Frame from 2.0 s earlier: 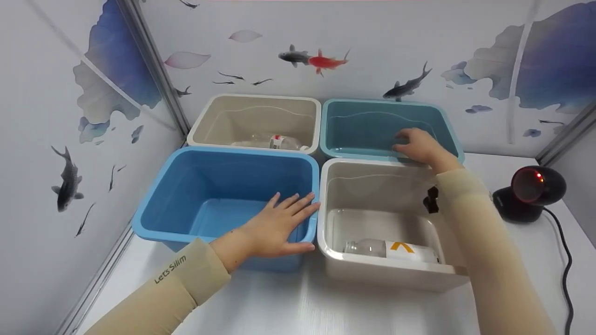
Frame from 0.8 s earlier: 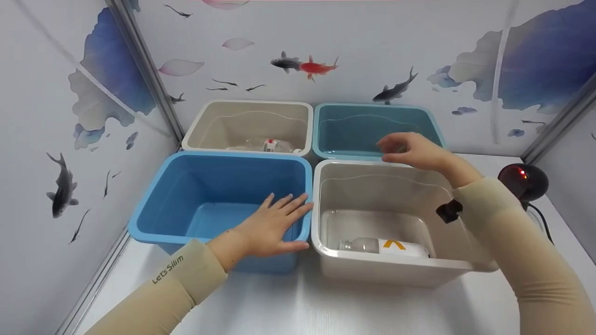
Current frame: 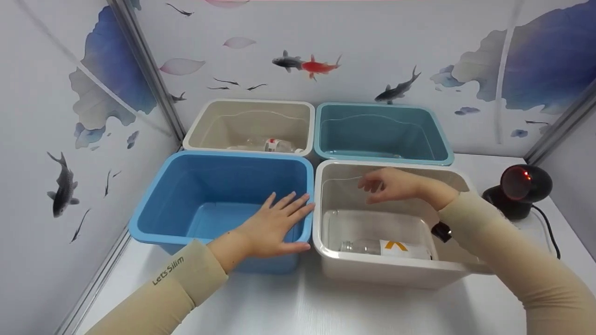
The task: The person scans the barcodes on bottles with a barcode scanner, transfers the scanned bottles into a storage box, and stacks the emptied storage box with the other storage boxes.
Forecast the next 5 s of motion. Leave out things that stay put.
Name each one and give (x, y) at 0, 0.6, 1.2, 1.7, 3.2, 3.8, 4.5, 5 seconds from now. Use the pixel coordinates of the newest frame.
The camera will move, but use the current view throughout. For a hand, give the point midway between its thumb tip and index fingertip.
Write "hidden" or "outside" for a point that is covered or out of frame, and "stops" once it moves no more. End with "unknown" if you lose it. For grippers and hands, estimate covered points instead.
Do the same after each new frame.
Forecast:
clear bottle with white and orange label: (386, 248) (386, 248) (386, 248) (383, 247) (374, 219) stops
right hand: (366, 197) (366, 235) (369, 247) (382, 248) (384, 218) (384, 222) (381, 227) (381, 218)

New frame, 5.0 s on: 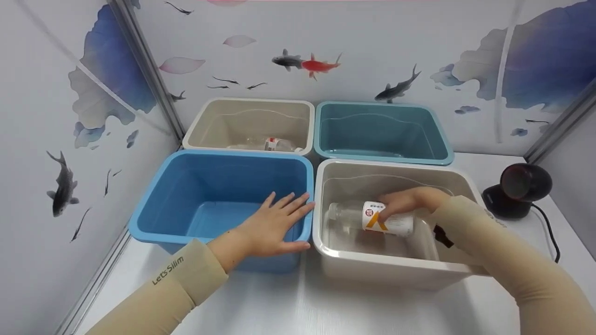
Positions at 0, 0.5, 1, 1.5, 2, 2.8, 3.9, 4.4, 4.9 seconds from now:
clear bottle with white and orange label: (372, 217) (372, 206) (376, 199) (383, 186) (396, 157) (430, 135) (483, 142) (487, 154) (489, 158)
right hand: (381, 217) (382, 208) (389, 199) (395, 186) (409, 160) (442, 142) (489, 153) (495, 164) (498, 168)

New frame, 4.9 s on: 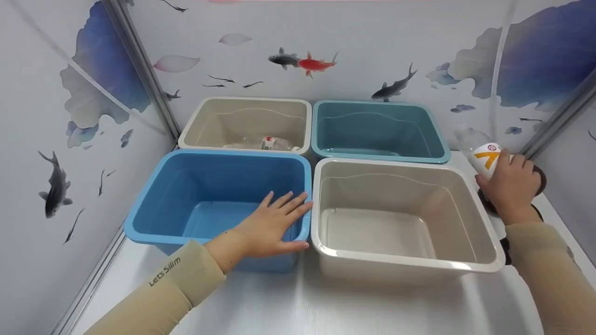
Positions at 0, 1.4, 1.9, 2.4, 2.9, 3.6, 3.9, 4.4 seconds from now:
clear bottle with white and orange label: (485, 156) (488, 161) (494, 149) (499, 145) (494, 143) (485, 136) (478, 131) (459, 127)
right hand: (494, 165) (496, 171) (504, 160) (510, 153) (512, 149) (501, 138) (493, 135) (477, 130)

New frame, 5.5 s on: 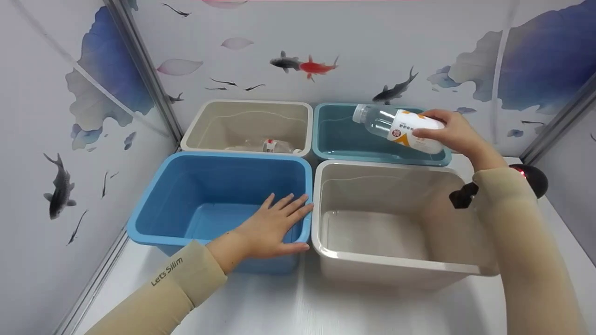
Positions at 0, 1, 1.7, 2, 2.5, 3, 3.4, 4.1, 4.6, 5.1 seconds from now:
clear bottle with white and orange label: (400, 128) (378, 140) (370, 147) (367, 148) (365, 154) stops
right hand: (419, 127) (390, 138) (382, 144) (380, 147) (382, 141) (396, 139) (418, 134) (456, 142) (480, 161) (479, 185)

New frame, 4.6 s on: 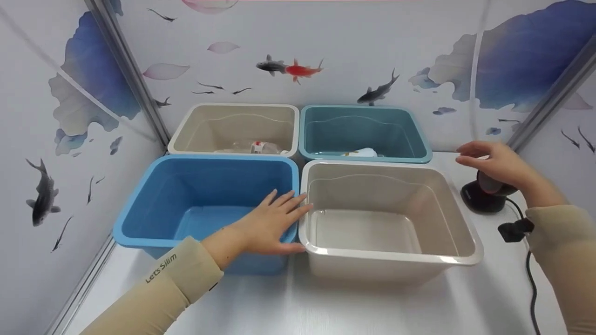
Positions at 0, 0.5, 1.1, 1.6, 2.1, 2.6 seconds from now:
beige plastic storage box: (383, 217) (383, 217) (383, 218) (396, 220) (400, 222) (405, 224)
left hand: (317, 226) (323, 228) (326, 229) (337, 214) (344, 203) (345, 208)
right hand: (458, 157) (458, 180) (449, 201) (461, 205) (464, 205) (470, 202)

